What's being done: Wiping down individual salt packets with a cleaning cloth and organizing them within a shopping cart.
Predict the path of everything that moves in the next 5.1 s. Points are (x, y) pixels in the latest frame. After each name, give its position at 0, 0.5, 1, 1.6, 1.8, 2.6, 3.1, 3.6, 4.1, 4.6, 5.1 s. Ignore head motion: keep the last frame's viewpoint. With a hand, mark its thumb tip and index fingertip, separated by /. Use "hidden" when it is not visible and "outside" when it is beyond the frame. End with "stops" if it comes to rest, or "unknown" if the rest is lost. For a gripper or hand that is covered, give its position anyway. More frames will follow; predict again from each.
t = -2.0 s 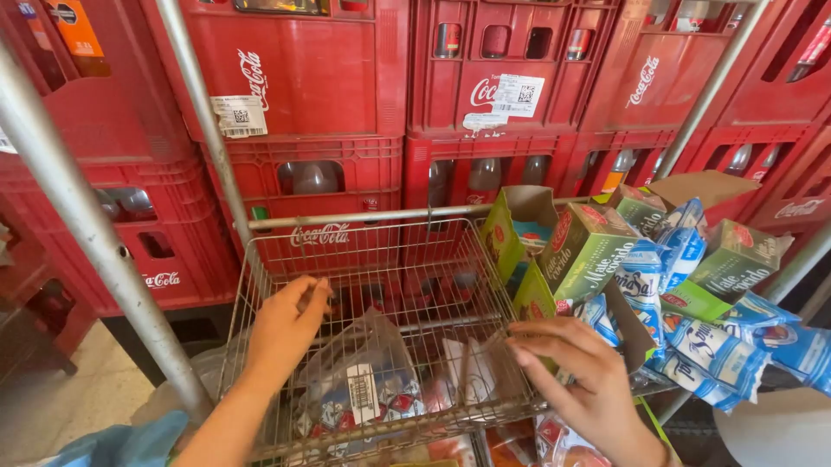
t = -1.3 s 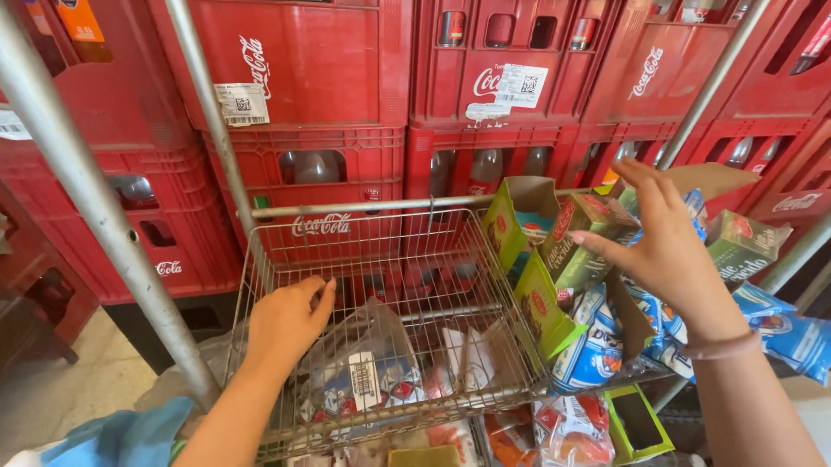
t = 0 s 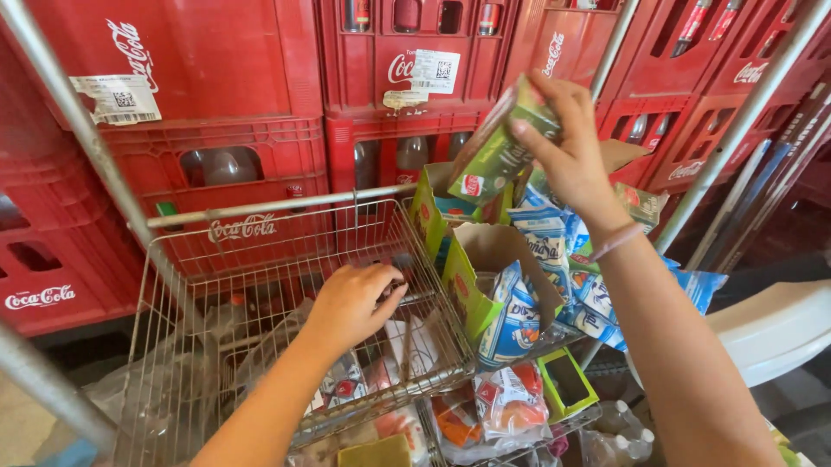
green Mate Cocido tea box: (503, 145) (458, 168) (442, 163) stops
blue cleaning cloth: (71, 454) (71, 454) (71, 454) outside outside (3, 428) (318, 332) (324, 308) (363, 275) (327, 290) (299, 297)
left hand: (399, 291)/(402, 281) (353, 287)/(351, 279) (305, 334)/(292, 318) outside outside outside/(36, 341) (258, 209)/(301, 195) (192, 208)/(208, 207) (341, 222)/(343, 204) (337, 235)/(324, 245) (282, 219)/(288, 227)
right hand: (509, 130)/(528, 79) (459, 155)/(467, 109) (358, 229)/(366, 178) (324, 267)/(327, 226) (332, 265)/(335, 224) (384, 289)/(381, 249) (366, 357)/(347, 313) (425, 244)/(437, 233) (340, 226)/(351, 157) (378, 224)/(342, 197) (342, 278)/(337, 235)

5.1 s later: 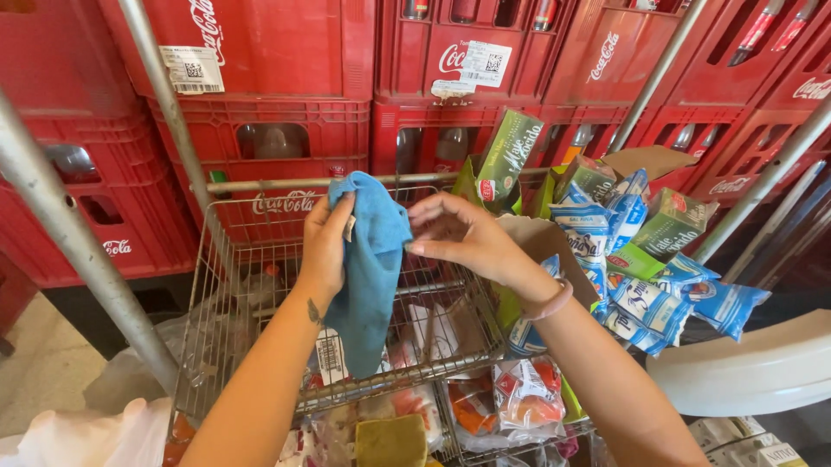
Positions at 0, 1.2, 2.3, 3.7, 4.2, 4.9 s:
blue cleaning cloth: (367, 266) (395, 286) (436, 249) (435, 284) (441, 284) (431, 284)
blue and white salt packet: (583, 240) (583, 240) (583, 240) (583, 240) (596, 235) (639, 221)
left hand: (356, 193)/(360, 201) (400, 217)/(400, 205) (430, 269)/(423, 265) (437, 256)/(433, 250) (449, 257)/(439, 255) (441, 252)/(434, 252)
right hand: (412, 251)/(409, 211) (434, 225)/(445, 221) (447, 164)/(447, 144) (452, 270)/(470, 225) (580, 241)/(637, 227) (658, 206)/(663, 208)

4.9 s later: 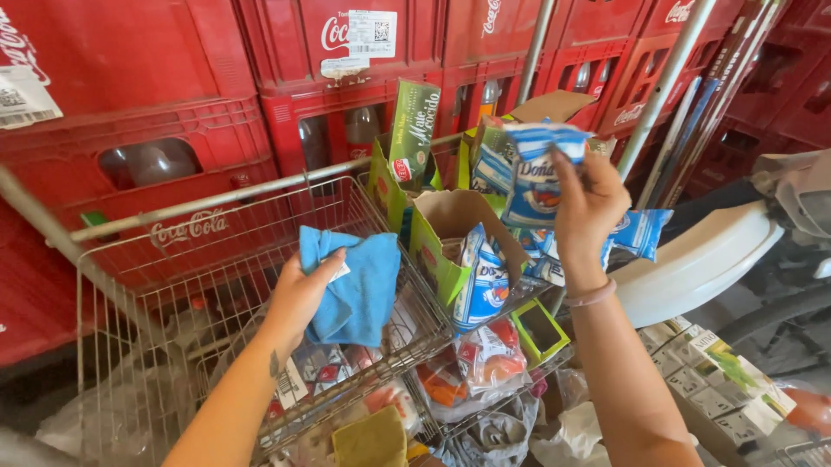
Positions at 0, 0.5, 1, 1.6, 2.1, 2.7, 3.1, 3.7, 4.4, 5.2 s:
blue cleaning cloth: (352, 287) (298, 275) (258, 332) (276, 317) (275, 278) (306, 341) (312, 336) (202, 283) (233, 244) (190, 315)
blue and white salt packet: (541, 175) (363, 225) (225, 263) (193, 293) (203, 301) (226, 312) (199, 298) (169, 291) (233, 307) (167, 290)
left hand: (353, 251)/(349, 252) (265, 249)/(225, 192) (191, 262)/(223, 255) (176, 262)/(210, 274) (165, 269)/(200, 284) (215, 279)/(215, 287) (163, 272)/(170, 270) (142, 278)/(146, 269) (205, 271)/(216, 249) (134, 286)/(145, 271)
right hand: (555, 157)/(560, 157) (378, 163)/(375, 166) (219, 212)/(225, 216) (240, 269)/(253, 240) (257, 238)/(254, 225) (214, 298)/(245, 304) (223, 317)/(241, 305) (208, 342)/(179, 299) (229, 250)/(203, 221) (203, 364)/(162, 335)

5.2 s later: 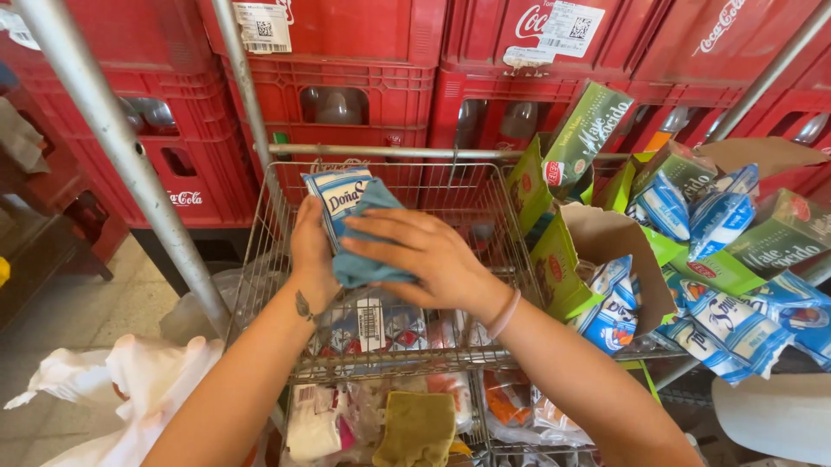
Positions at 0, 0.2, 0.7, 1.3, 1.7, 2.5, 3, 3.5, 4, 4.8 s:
blue cleaning cloth: (367, 240) (364, 248) (403, 198) (405, 191) (372, 245) (389, 190) (375, 273) (416, 276) (407, 273) (446, 283)
blue and white salt packet: (341, 214) (364, 213) (401, 273) (384, 240) (357, 218) (385, 246) (363, 222) (369, 231) (374, 231) (410, 214)
left hand: (315, 202)/(322, 193) (304, 191)/(356, 183) (377, 205)/(418, 216) (361, 200)/(365, 193) (330, 201)/(334, 194) (361, 202)/(371, 195) (328, 200)/(344, 192) (329, 204)/(339, 196) (335, 199)/(361, 198) (356, 189)/(414, 217)
right hand: (363, 284)/(344, 248) (359, 282)/(339, 240) (394, 206)/(393, 178) (402, 200)/(399, 168) (368, 286)/(349, 250) (382, 200)/(381, 176) (374, 310)/(354, 285) (385, 307)/(393, 222) (382, 283)/(396, 235) (426, 203)/(421, 230)

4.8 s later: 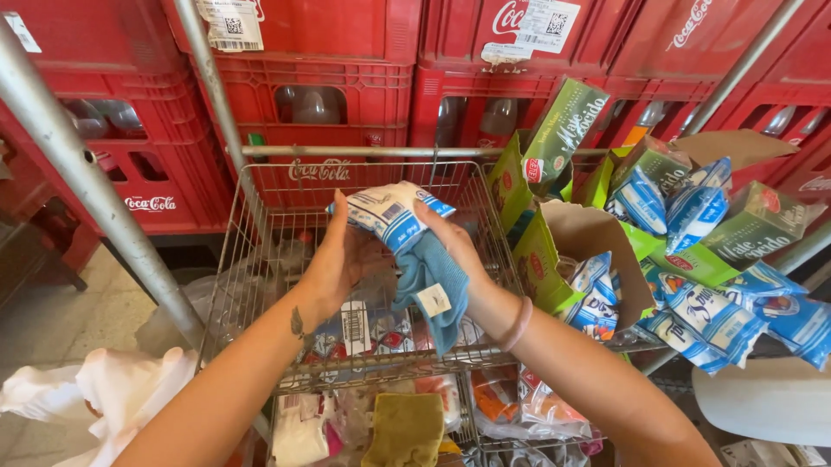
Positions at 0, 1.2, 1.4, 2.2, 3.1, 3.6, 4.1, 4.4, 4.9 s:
blue cleaning cloth: (431, 285) (379, 215) (363, 228) (420, 200) (417, 210) (381, 220) (378, 221) (416, 211) (378, 227)
blue and white salt packet: (392, 215) (360, 216) (350, 210) (371, 234) (382, 248) (368, 247) (370, 251) (380, 251) (345, 220)
left hand: (335, 191)/(397, 218) (346, 188)/(378, 208) (317, 177)/(372, 196) (347, 199)/(367, 200) (372, 207)/(391, 211) (340, 203)/(363, 205) (336, 187)/(398, 201) (377, 210)/(388, 214) (318, 187)/(339, 186)
right hand: (408, 203)/(404, 231) (374, 242)/(368, 211) (365, 277)/(345, 248) (417, 185)/(415, 155) (408, 199)/(404, 174) (377, 238)/(370, 216) (374, 232)/(364, 211) (411, 190)/(409, 173) (371, 244)/(363, 221)

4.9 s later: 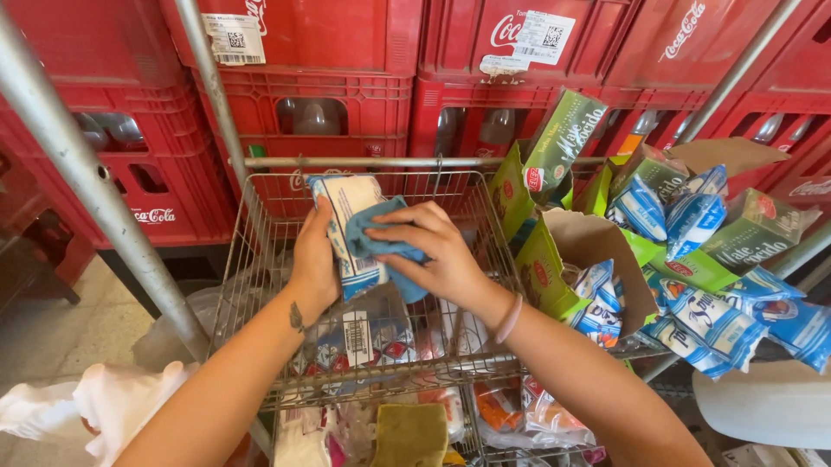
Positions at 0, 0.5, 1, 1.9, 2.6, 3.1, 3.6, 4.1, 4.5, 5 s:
blue cleaning cloth: (384, 239) (409, 260) (396, 233) (433, 335) (439, 288) (433, 308) (487, 238) (547, 218) stops
blue and white salt packet: (349, 231) (356, 235) (378, 263) (363, 236) (409, 212) (385, 227) (369, 243) (445, 251) (452, 248) (450, 241)
left hand: (322, 198)/(342, 198) (329, 187)/(364, 194) (352, 195)/(399, 206) (320, 181)/(357, 196) (356, 204)/(355, 225) (369, 198)/(389, 222) (361, 206)/(358, 219) (459, 215)/(448, 226) (450, 218)/(440, 225) (448, 213)/(438, 220)
right hand: (377, 255)/(370, 233) (388, 245)/(386, 226) (382, 242)/(381, 216) (381, 291)/(389, 228) (404, 210)/(401, 226) (385, 233)/(385, 247) (526, 157)/(507, 157) (650, 173)/(618, 171) (656, 174)/(613, 173) (648, 172)/(596, 169)

